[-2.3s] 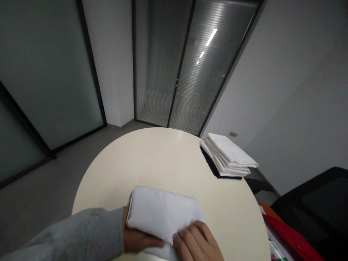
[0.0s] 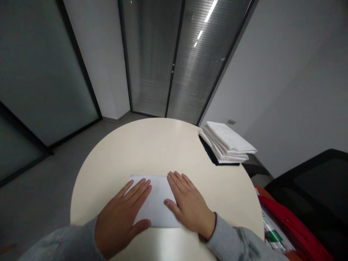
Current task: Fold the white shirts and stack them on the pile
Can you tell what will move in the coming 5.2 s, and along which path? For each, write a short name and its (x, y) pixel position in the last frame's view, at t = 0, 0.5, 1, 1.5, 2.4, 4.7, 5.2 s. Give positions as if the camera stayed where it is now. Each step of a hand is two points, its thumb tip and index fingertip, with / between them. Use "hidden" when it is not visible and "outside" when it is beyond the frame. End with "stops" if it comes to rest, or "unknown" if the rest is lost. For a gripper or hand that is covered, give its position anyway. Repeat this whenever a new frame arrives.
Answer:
white button-up shirt: (159, 202) (157, 202) (156, 205) (160, 199) (239, 116) (194, 131) (126, 127)
pile of folded shirts: (226, 144) (226, 144) (226, 144) (226, 144) (226, 144) (191, 148) (118, 144)
left hand: (148, 224)/(152, 190) (139, 174)/(138, 170) (141, 180)/(138, 181) (150, 185)/(155, 179) (167, 148)/(171, 154) unknown
right hand: (168, 202)/(167, 178) (171, 192)/(172, 175) (154, 191)/(158, 181) (165, 189)/(169, 182) (241, 114)/(237, 116) (201, 134)/(194, 136) (141, 128)/(141, 130)

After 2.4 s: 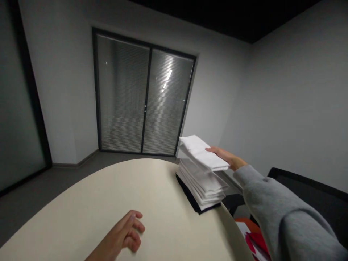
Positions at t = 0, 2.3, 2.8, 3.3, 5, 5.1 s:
white button-up shirt: (202, 155) (167, 176) (71, 194) hidden (150, 240) (156, 235)
pile of folded shirts: (201, 187) (165, 203) (43, 243) (45, 234) stops
right hand: (203, 153)/(201, 155) (174, 179)/(168, 181) (98, 189)/(99, 189) (137, 208)/(137, 209) unknown

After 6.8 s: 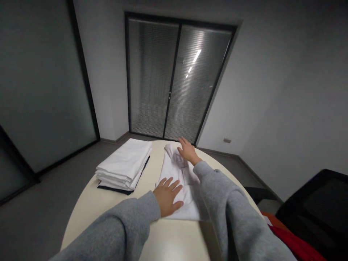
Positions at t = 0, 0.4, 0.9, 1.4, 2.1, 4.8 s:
white button-up shirt: (184, 186) (182, 190) (180, 197) (181, 207) (180, 204) (172, 185)
left hand: (182, 204)/(182, 187) (182, 204)/(182, 187) outside (180, 205)/(183, 202) (183, 222)/(187, 211) unknown
right hand: (178, 149)/(178, 140) (180, 174)/(178, 168) (191, 179)/(187, 174) (197, 230)/(188, 213) (181, 192)/(178, 191) (179, 145)/(181, 140)

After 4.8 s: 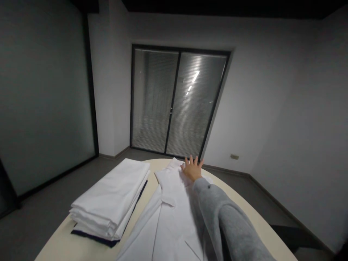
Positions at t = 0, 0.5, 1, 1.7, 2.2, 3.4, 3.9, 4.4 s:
white button-up shirt: (174, 221) (177, 225) (177, 247) outside outside (186, 258) (191, 255) (189, 239)
right hand: (182, 166)/(184, 159) (173, 178)/(175, 172) (179, 208)/(179, 200) (192, 236)/(187, 219) (194, 238)/(189, 227) (161, 145)/(163, 139) (170, 229)/(164, 211) (252, 170)/(251, 159)

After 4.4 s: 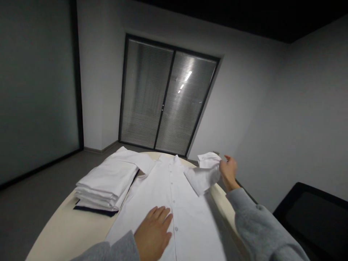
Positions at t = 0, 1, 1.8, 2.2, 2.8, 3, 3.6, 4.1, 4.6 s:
white button-up shirt: (173, 208) (174, 210) (173, 212) (174, 210) (173, 212) (173, 213) (173, 213) (174, 213) (173, 216)
left hand: (170, 236)/(174, 218) (171, 249)/(173, 224) (169, 254)/(173, 225) (168, 255)/(173, 226) (167, 255)/(173, 226) (168, 255)/(173, 226) (168, 255)/(173, 226) (169, 253)/(173, 224) (158, 211)/(162, 196)
right hand: (222, 160)/(223, 152) (206, 183)/(210, 180) (214, 189)/(221, 190) (221, 185)/(218, 181) (212, 186)/(213, 181) (210, 189)/(214, 190) (216, 178)/(212, 173) (188, 191)/(185, 188) (203, 183)/(203, 183)

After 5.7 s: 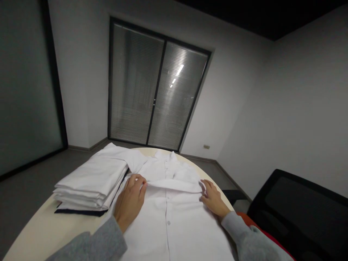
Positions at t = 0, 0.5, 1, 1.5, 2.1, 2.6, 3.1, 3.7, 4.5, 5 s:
left hand: (144, 183)/(146, 185) (155, 210)/(157, 194) (148, 199)/(152, 196) (155, 204)/(158, 194) (160, 219)/(161, 198) (161, 219)/(161, 197) (160, 221)/(162, 198) (160, 218)/(160, 197) (159, 217)/(157, 196) (160, 219)/(161, 198)
right hand: (203, 194)/(200, 181) (205, 183)/(203, 179) unknown

